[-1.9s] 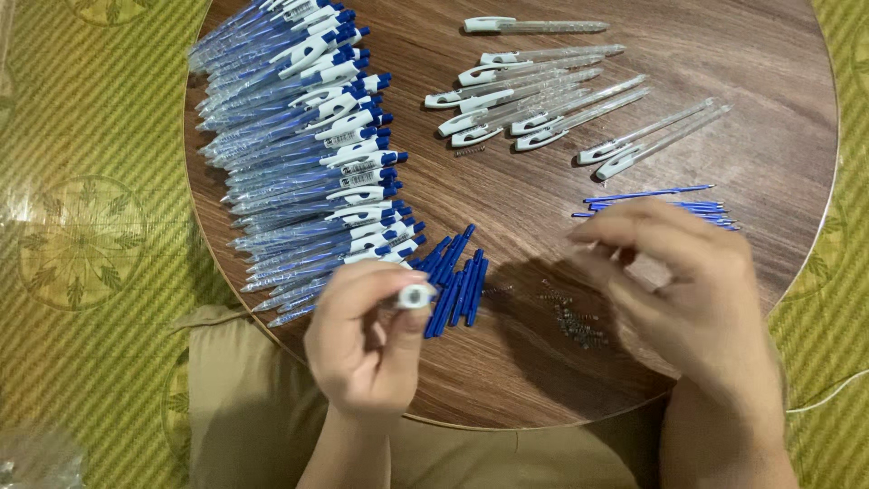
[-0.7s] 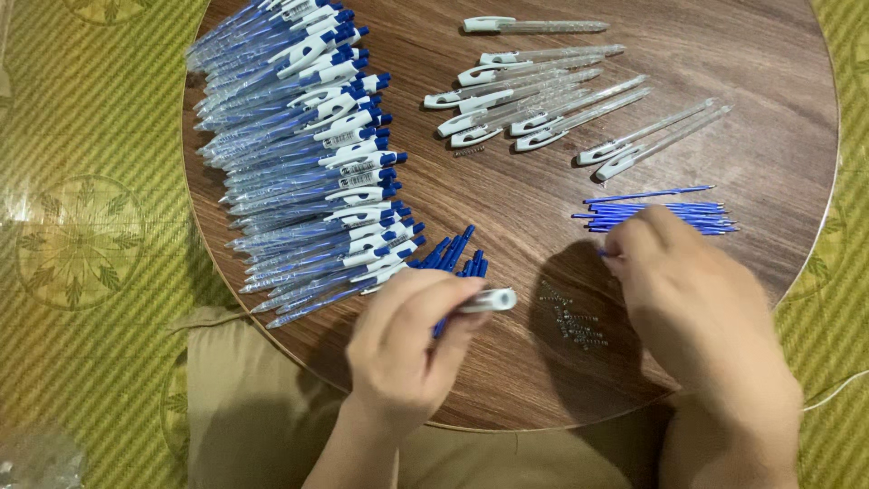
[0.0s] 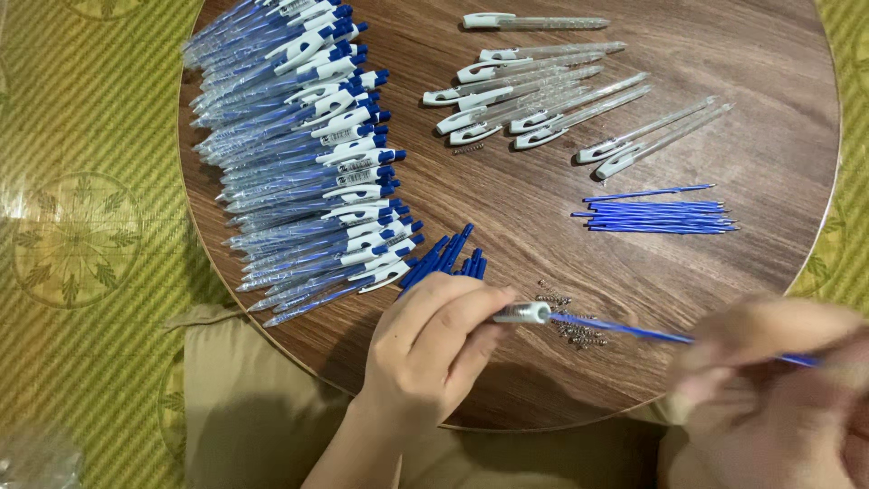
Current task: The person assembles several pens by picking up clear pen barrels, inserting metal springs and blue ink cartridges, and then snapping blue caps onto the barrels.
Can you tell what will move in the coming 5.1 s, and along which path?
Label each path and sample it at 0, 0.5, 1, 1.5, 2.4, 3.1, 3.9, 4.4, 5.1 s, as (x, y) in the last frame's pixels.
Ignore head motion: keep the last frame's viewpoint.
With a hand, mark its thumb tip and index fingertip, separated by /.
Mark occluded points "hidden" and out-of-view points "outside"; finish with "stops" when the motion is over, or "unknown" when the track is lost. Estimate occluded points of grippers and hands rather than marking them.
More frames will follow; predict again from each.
clear pen barrel with white clip: (505, 314) (371, 284) (390, 282) (488, 288) (520, 358) (509, 315) (525, 356) (360, 274) hidden
blue push-button pen cap: hidden (473, 283) (474, 282) (571, 254) (588, 321) hidden hidden hidden hidden
left hand: (502, 316)/(507, 292) (386, 287)/(370, 268) (405, 287)/(393, 265) (489, 293)/(489, 272) (531, 352)/(542, 369) (514, 314)/(506, 316) (550, 377)/(522, 361) (392, 268)/(388, 244) (351, 247)/(353, 211)
right hand: (822, 369)/(740, 355) (466, 353)/(480, 237) (470, 322)/(483, 262) (558, 261)/(592, 254) (612, 317)/(598, 307) (554, 305)/(565, 306) (569, 340)/(552, 342) (643, 260)/(623, 223) (619, 235)/(614, 211)

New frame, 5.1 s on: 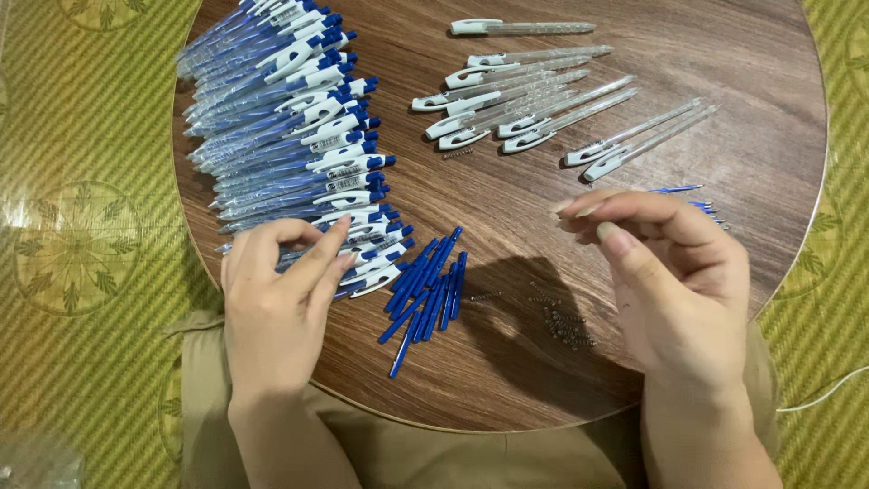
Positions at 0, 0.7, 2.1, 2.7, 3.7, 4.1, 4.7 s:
clear pen barrel with white clip: (521, 27) (521, 27) (524, 18) (461, 152) (584, 328) (513, 324) (491, 329)
small metal spring: (456, 153) (456, 153) (456, 153) hidden (475, 349) (472, 347) hidden
left hand: (346, 254)/(346, 219) (403, 319)/(375, 326) (411, 318)/(395, 316) (412, 313)/(395, 310) (455, 354)/(461, 343) (462, 350)/(464, 340) (477, 355)/(468, 294)
right hand: (609, 240)/(603, 216) (616, 249)/(608, 235) (556, 25)/(540, 19) (477, 154)/(467, 149) (548, 338)/(522, 308) (520, 333)/(499, 313) (499, 346)/(486, 323)

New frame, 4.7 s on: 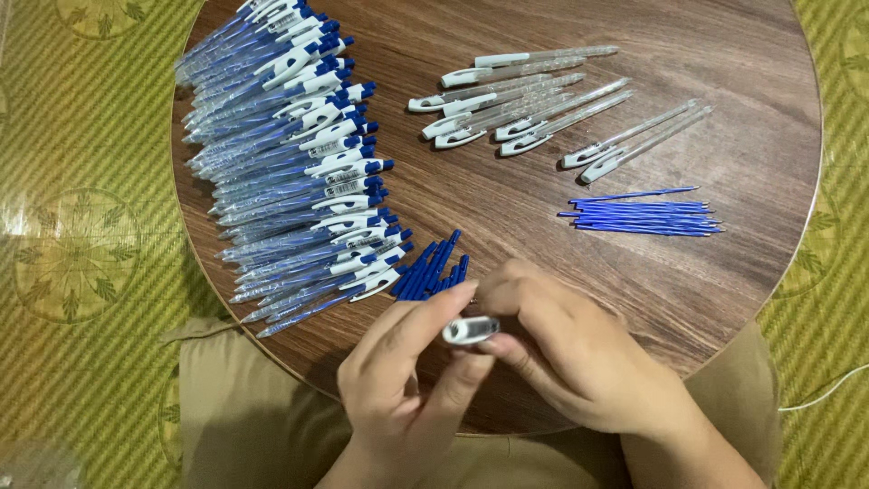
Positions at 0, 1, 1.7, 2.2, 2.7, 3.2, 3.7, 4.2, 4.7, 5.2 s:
clear pen barrel with white clip: (478, 329) (469, 371) (493, 347) (488, 340) (312, 345) (296, 346) (309, 341) (323, 335) (471, 317) (501, 325)
thin blue ink cartridge: (634, 194) hidden (697, 295) (569, 329) hidden hidden hidden hidden hidden hidden
blue push-button pen cap: hidden hidden hidden hidden hidden hidden hidden (483, 371) (575, 296) (580, 314)
left hand: (471, 355)/(462, 295) (490, 374)/(495, 341) (528, 357)/(516, 324) (519, 343)/(502, 316) (298, 365)/(302, 324) (266, 365)/(257, 324) (290, 349)/(282, 311) (319, 338)/(315, 308) (497, 319)/(503, 288) (494, 321)/(516, 288)
right hand: (493, 346)/(480, 323) (645, 195)/(614, 183) (708, 298)/(744, 271) (532, 333)/(524, 324) (452, 334)/(435, 276) (449, 375)/(409, 320) (418, 365)/(428, 356) (488, 360)/(461, 350) (565, 308)/(576, 288) (547, 335)/(583, 290)

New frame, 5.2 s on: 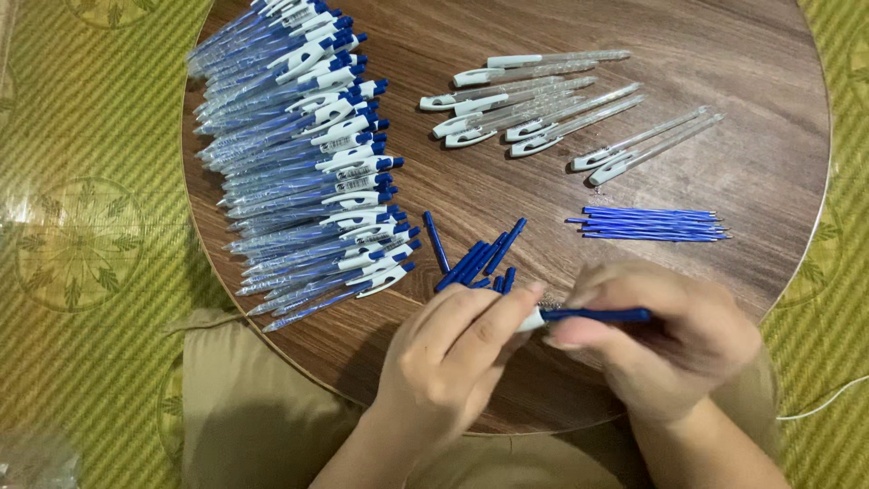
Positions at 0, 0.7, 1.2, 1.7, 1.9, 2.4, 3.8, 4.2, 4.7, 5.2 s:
clear pen barrel with white clip: (516, 323) (504, 349) (517, 382) (366, 307) (370, 301) (362, 300) (349, 307) stops
clear pen barrel with white clip: (656, 149) (656, 149) (656, 149) (656, 149) (656, 149) (656, 149) (520, 387) (477, 332) (452, 318) (472, 325)
blue push-button pen cap: (595, 315) hidden hidden (424, 289) (425, 286) (421, 280) stops
left hand: (507, 320)/(531, 288) (539, 350)/(511, 345) (517, 366)/(518, 367) (405, 307)/(387, 305) (399, 305)/(384, 302) (408, 305)/(406, 280) (533, 385)/(543, 313) (523, 349)/(526, 287) (497, 335)/(486, 318) (518, 342)/(506, 322)
right hand: (559, 336)/(597, 292) (551, 313)/(549, 314) (569, 348)/(527, 354) (577, 276)/(560, 266) (549, 277)/(544, 264) (623, 247)/(620, 239) (534, 374)/(532, 359) (540, 327)/(538, 313) (570, 306)/(552, 290) (541, 279)/(541, 279)

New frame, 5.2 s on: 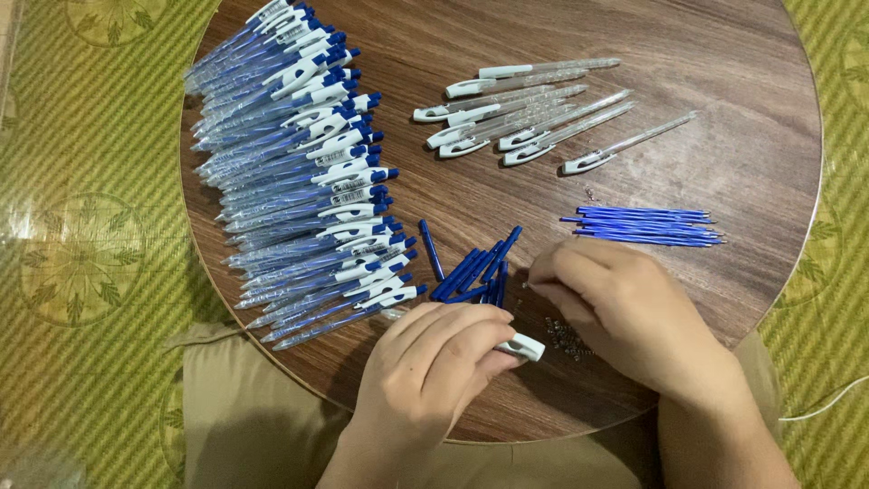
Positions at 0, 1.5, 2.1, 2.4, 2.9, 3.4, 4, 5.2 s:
clear pen barrel with white clip: (468, 333) (474, 334) (444, 345) (446, 339) (452, 339) (461, 338) (472, 342) (472, 313)
thin blue ink cartridge: hidden hidden hidden hidden (644, 216) (653, 200) (546, 328) hidden
left hand: (517, 348)/(504, 328) (513, 340)/(503, 318) (494, 338)/(456, 320) (488, 338)/(449, 320) (492, 339)/(463, 321) (500, 339)/(476, 318) (504, 341)/(487, 324) (493, 311)/(483, 301)
right hand: (539, 284)/(539, 284) (560, 335)/(544, 324) (572, 289)/(576, 259) (633, 225)/(634, 206) (646, 225)/(653, 221) (654, 195)/(666, 201) (535, 339)/(529, 299) (583, 289)/(626, 248)

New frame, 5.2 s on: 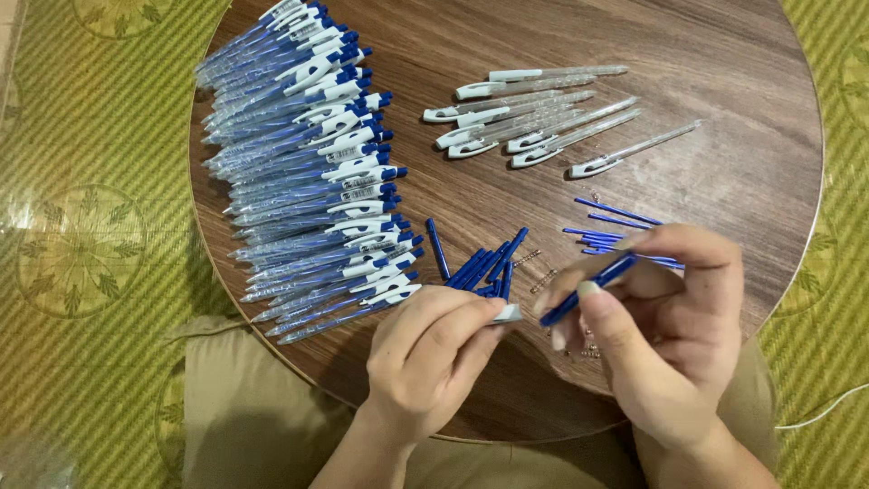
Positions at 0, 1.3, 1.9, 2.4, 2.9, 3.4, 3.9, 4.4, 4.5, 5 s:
clear pen barrel with white clip: (486, 318) (496, 352) (435, 342) (395, 321) (395, 319) (356, 325) stops
clear pen barrel with white clip: (635, 149) (635, 149) (635, 149) (635, 149) (635, 149) (673, 162) (427, 345) (492, 335) (491, 332) (510, 350)
blue push-button pen cap: (588, 289) hidden (495, 335) (448, 309) (448, 312) hidden hidden hidden hidden (443, 311)
small metal spring: (543, 281) (543, 281) (543, 281) (543, 281) (543, 281) (543, 281) (554, 304) (564, 326) (568, 329) hidden
left hand: (501, 316)/(492, 305) (534, 368)/(503, 345) (476, 345)/(466, 329) (423, 340)/(425, 310) (388, 342)/(416, 311) (488, 344)/(476, 294) (449, 346)/(455, 303) (520, 338)/(520, 317) (520, 340)/(521, 315) (536, 362)/(531, 324)
right hand: (592, 297)/(637, 257) (538, 344)/(556, 347) (577, 300)/(566, 269) (647, 234)/(655, 222) (652, 216)/(649, 202) (668, 168)/(668, 176) (552, 294)/(548, 278) (573, 340)/(585, 318) (581, 351)/(587, 324) (556, 377)/(575, 330)

